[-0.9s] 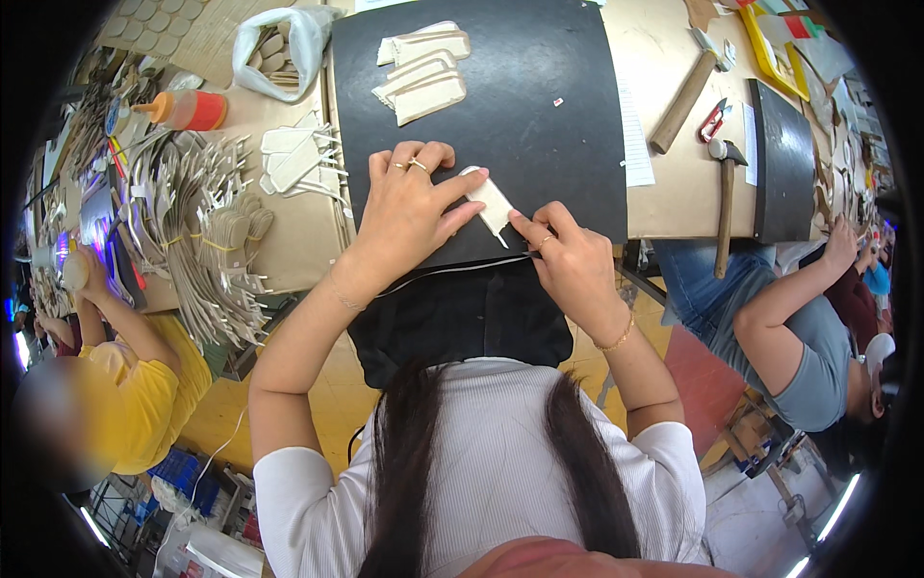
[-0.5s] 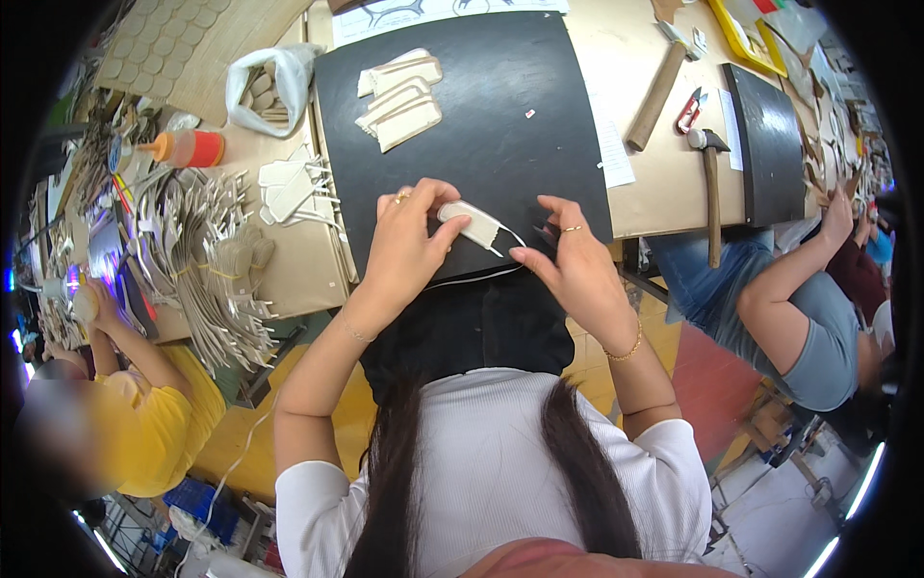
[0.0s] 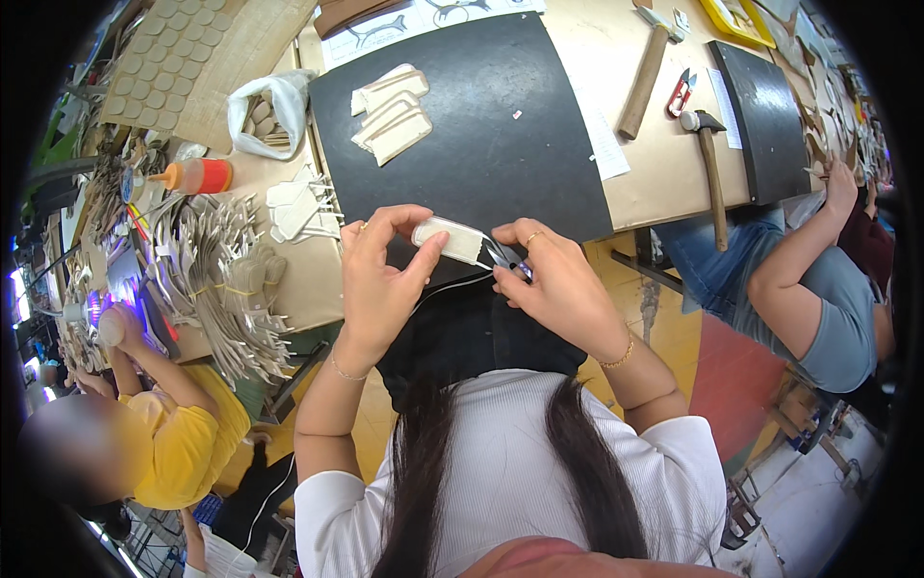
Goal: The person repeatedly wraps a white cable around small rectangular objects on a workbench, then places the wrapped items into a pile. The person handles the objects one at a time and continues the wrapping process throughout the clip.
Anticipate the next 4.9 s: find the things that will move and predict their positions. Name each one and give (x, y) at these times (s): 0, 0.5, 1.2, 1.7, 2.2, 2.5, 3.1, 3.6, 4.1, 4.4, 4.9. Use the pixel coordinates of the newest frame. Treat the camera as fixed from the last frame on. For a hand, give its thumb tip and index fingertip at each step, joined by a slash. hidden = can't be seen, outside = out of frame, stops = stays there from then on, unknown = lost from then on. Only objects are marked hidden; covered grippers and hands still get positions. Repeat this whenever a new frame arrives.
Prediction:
beige rounded rectangular piece: (449, 238) (370, 222) (314, 228) stops
beige rounded rectangular piece: (400, 139) (400, 139) (400, 139) (400, 139) (408, 135) (408, 136) (405, 145) (466, 208) (465, 217) (454, 220) (454, 220)
long thin white cord: (450, 285) (442, 296) (469, 230) (473, 288) (480, 279) (480, 284) (481, 289) (498, 269) stops
dark thread snips: (508, 260) (531, 226) (571, 168) (594, 176) (609, 185) (603, 188) (607, 189) (577, 196) (510, 193) (492, 191) (491, 192)
left hand: (439, 239)/(424, 216) (357, 224)/(334, 209) (484, 199)/(488, 206) (406, 153)/(389, 132) (401, 154)/(391, 133) (400, 150)/(386, 137) (397, 153)/(386, 150) (466, 229)/(463, 205) (469, 250)/(464, 222) stops
right hand: (500, 264)/(500, 236) (516, 228)/(510, 205) (538, 141)/(524, 123) (552, 162)/(546, 164) (577, 162)/(568, 162) (570, 164)/(561, 161) (570, 170)/(561, 170) (531, 197)/(532, 191) (477, 202)/(486, 204) (465, 203)/(480, 206) (467, 204)/(482, 207)

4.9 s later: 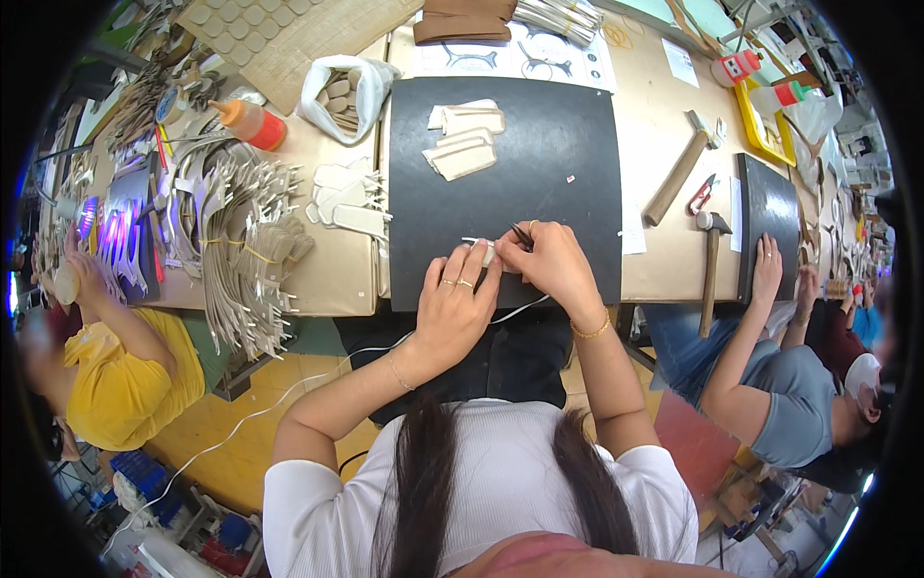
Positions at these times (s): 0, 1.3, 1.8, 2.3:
beige rounded rectangular piece: (485, 254) (519, 262) stops
dark thread snips: (524, 238) (566, 284) hidden hidden
left hand: (488, 289)/(495, 258) (493, 272)/(512, 250) (507, 280)/(517, 252) (510, 279)/(517, 252)
right hand: (501, 243)/(510, 250) (542, 276)/(553, 251) (536, 292)/(534, 270) (537, 286)/(532, 264)

